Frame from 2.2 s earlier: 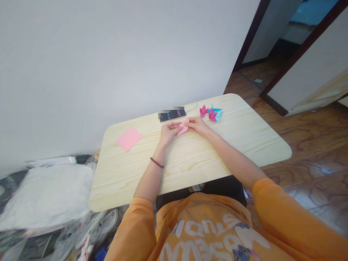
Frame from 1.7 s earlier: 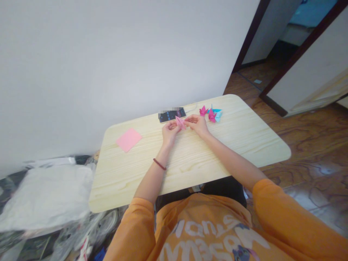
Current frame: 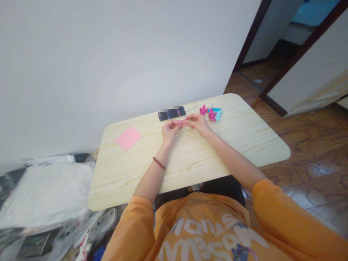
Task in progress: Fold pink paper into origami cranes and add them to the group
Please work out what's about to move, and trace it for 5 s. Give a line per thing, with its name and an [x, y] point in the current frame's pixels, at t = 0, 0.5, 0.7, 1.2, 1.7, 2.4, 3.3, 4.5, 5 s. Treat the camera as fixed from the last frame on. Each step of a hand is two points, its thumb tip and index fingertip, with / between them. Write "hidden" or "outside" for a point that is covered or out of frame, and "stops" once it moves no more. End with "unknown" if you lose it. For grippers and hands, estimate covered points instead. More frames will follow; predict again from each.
right hand: [182, 121]/[185, 121] [181, 122]/[185, 122] [181, 123]/[184, 123] [184, 122]/[185, 122] [184, 122]/[182, 123] [183, 123]/[183, 124] [182, 125]/[180, 127] [181, 123]/[183, 124] [182, 123]/[182, 124]

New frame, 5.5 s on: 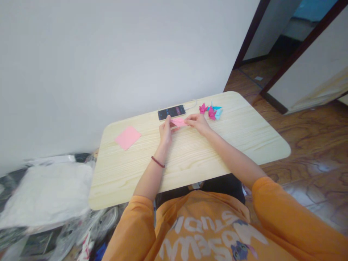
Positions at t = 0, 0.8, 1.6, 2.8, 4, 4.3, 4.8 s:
left hand: [172, 115]/[176, 121] [182, 120]/[181, 119] [182, 120]/[178, 121] [181, 121]/[178, 120] [180, 120]/[179, 118] [181, 121]/[180, 119] [183, 122]/[181, 121]
right hand: [183, 121]/[185, 122] [182, 119]/[180, 117] [181, 119]/[181, 120] [181, 120]/[179, 121] [182, 119]/[183, 119] stops

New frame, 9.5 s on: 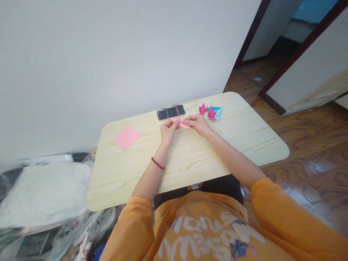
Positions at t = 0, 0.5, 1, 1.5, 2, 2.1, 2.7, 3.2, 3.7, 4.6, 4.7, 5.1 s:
left hand: [181, 120]/[180, 120] [181, 121]/[178, 120] [177, 120]/[174, 119] [175, 118]/[172, 117] [181, 121]/[172, 119] [181, 121]/[172, 119] [182, 121]/[174, 118] [182, 121]/[180, 121] stops

